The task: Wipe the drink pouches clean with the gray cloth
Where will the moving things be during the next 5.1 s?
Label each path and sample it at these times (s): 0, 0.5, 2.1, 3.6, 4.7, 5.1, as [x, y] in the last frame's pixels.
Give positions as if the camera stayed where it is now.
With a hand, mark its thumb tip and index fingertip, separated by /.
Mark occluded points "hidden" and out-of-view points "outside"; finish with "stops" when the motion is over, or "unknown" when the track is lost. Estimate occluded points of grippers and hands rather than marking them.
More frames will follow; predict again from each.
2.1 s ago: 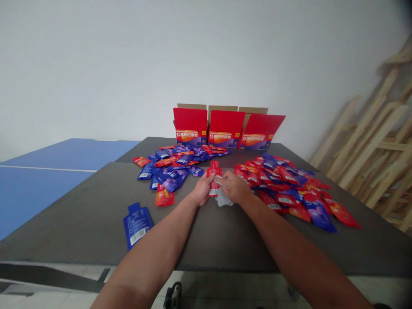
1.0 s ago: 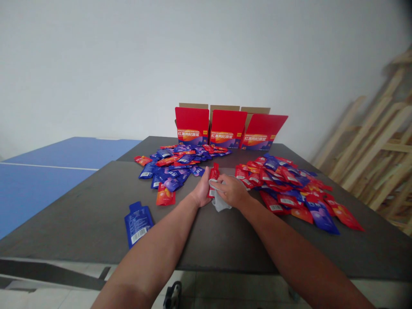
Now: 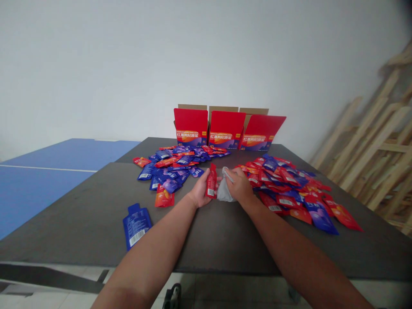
gray cloth: [224, 189] [209, 198] [202, 197] stops
blue drink pouch: [196, 173] [196, 173] [196, 173] [197, 172] [223, 162] [204, 168]
left hand: [210, 170]/[222, 179] [200, 167]/[209, 173] [213, 172]/[210, 169] [226, 188]/[230, 180] [223, 179]/[215, 174] [210, 169]/[211, 167]
right hand: [226, 177]/[222, 169] [217, 187]/[211, 182] [222, 178]/[221, 179] [200, 178]/[203, 174] [224, 158]/[226, 154] [219, 166]/[221, 163]

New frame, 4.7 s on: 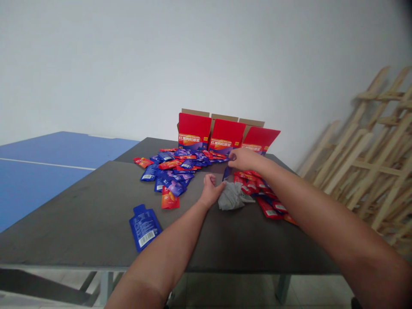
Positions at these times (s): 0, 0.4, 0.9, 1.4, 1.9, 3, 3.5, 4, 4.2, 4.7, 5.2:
gray cloth: [232, 197] [232, 197] [234, 196] [236, 204] [241, 194] [232, 200] [238, 191] [227, 202] [233, 194] [232, 194] [230, 207]
blue drink pouch: [229, 168] [210, 172] [210, 173] [226, 179] [228, 187] [225, 186] [225, 188] [224, 186] [224, 194] [216, 180] [222, 182]
left hand: [226, 184]/[217, 179] [214, 174]/[214, 172] [211, 172]/[210, 172] [223, 179]/[223, 176] [226, 183]/[229, 178] [221, 179]/[232, 189] [220, 177]/[229, 186] [224, 181]/[228, 191] [227, 183]/[228, 193] [216, 177]/[216, 176] [222, 178]/[223, 177]
right hand: [229, 164]/[229, 161] [223, 171]/[224, 169] [228, 188]/[226, 183] [223, 196]/[216, 196] [231, 185]/[226, 180] [225, 187]/[220, 183] [236, 178]/[234, 175] [222, 191]/[217, 187] [234, 181]/[232, 178] [235, 180]/[234, 179] [222, 195]/[217, 193]

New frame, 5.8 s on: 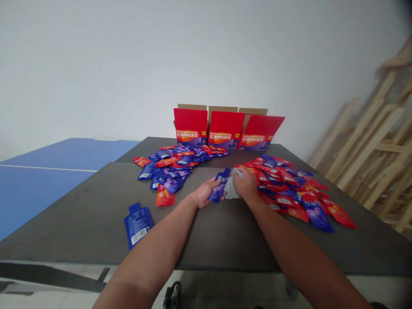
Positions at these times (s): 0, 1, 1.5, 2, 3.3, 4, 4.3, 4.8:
gray cloth: [231, 186] [225, 190] [218, 203] [215, 202] [215, 199] stops
blue drink pouch: [220, 186] [217, 190] [212, 181] [218, 182] [216, 175] [248, 169] [235, 165] [235, 165]
blue drink pouch: [171, 184] [171, 184] [171, 184] [171, 184] [171, 184] [171, 184] [171, 184] [193, 177]
left hand: [223, 180]/[226, 179] [221, 175]/[228, 186] [211, 170]/[218, 179] [221, 175]/[227, 184] [212, 171]/[222, 170] [224, 177]/[224, 171] unknown
right hand: [236, 172]/[234, 171] [229, 174]/[227, 172] [215, 191]/[211, 189] [217, 186]/[214, 183] [224, 182]/[217, 173] [250, 174]/[248, 167] [201, 175]/[200, 174] [175, 191]/[172, 179]

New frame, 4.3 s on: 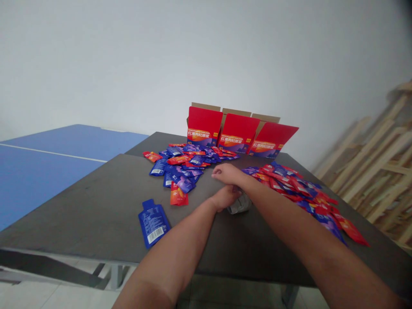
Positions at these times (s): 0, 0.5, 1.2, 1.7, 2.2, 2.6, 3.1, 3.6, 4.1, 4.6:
gray cloth: [239, 204] [239, 204] [239, 204] [239, 204] [241, 199] [243, 205] [250, 193] [237, 210] [248, 195] [247, 199]
blue drink pouch: [185, 184] [209, 179] [242, 172] [231, 177] [217, 176] [229, 181] [233, 189] [229, 179] [232, 191] [226, 182]
right hand: [213, 176]/[212, 174] [186, 190]/[183, 178] [247, 176]/[246, 171] [244, 177]/[236, 175] [234, 186]/[230, 180] [230, 188]/[225, 183] [245, 176]/[243, 174] [223, 195]/[220, 193] [243, 175]/[242, 175] [236, 182]/[234, 180]

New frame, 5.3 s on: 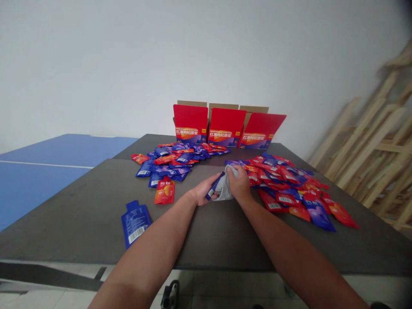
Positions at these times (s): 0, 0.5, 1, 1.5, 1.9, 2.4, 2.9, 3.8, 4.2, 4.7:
gray cloth: [225, 187] [219, 193] [222, 199] [230, 184] [218, 203] [221, 190] [222, 189] [217, 194] stops
blue drink pouch: [214, 186] [204, 172] [216, 174] [218, 184] [210, 177] [213, 190] [206, 173] [248, 171] [243, 171] [236, 172]
left hand: [222, 175]/[222, 184] [205, 167]/[207, 164] [216, 170]/[219, 168] [221, 176]/[226, 174] [209, 167]/[218, 174] [220, 172]/[230, 177] [205, 165]/[214, 165] [213, 168]/[216, 167] [224, 178]/[226, 172] [229, 185]/[229, 176]
right hand: [229, 169]/[229, 169] [221, 176]/[220, 175] [216, 184]/[213, 182] [233, 168]/[232, 168] [212, 188]/[209, 186] [224, 172]/[223, 171] [227, 173]/[227, 172] [255, 177]/[248, 171] [237, 175]/[232, 168] [156, 205]/[165, 198]

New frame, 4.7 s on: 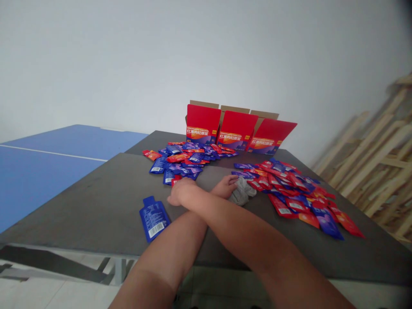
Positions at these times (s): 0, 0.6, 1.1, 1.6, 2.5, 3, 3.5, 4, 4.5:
gray cloth: [242, 191] [242, 191] [242, 191] [246, 188] [254, 184] [238, 203] [250, 187] [249, 187] [242, 200]
red drink pouch: [177, 183] [236, 169] [228, 174] [219, 171] [232, 184] [225, 176] [222, 176] [220, 175] [224, 173]
left hand: [239, 187]/[239, 178] [234, 177]/[237, 175] [230, 172]/[233, 173] [215, 165]/[221, 165] [235, 181]/[238, 176] [222, 167]/[235, 178] unknown
right hand: [168, 201]/[176, 195] [234, 171]/[235, 166] [240, 176]/[235, 170] [234, 183]/[231, 176] [245, 174]/[243, 169] [224, 193]/[219, 188] [242, 172]/[241, 174] [241, 174]/[241, 174] [230, 188]/[225, 183]

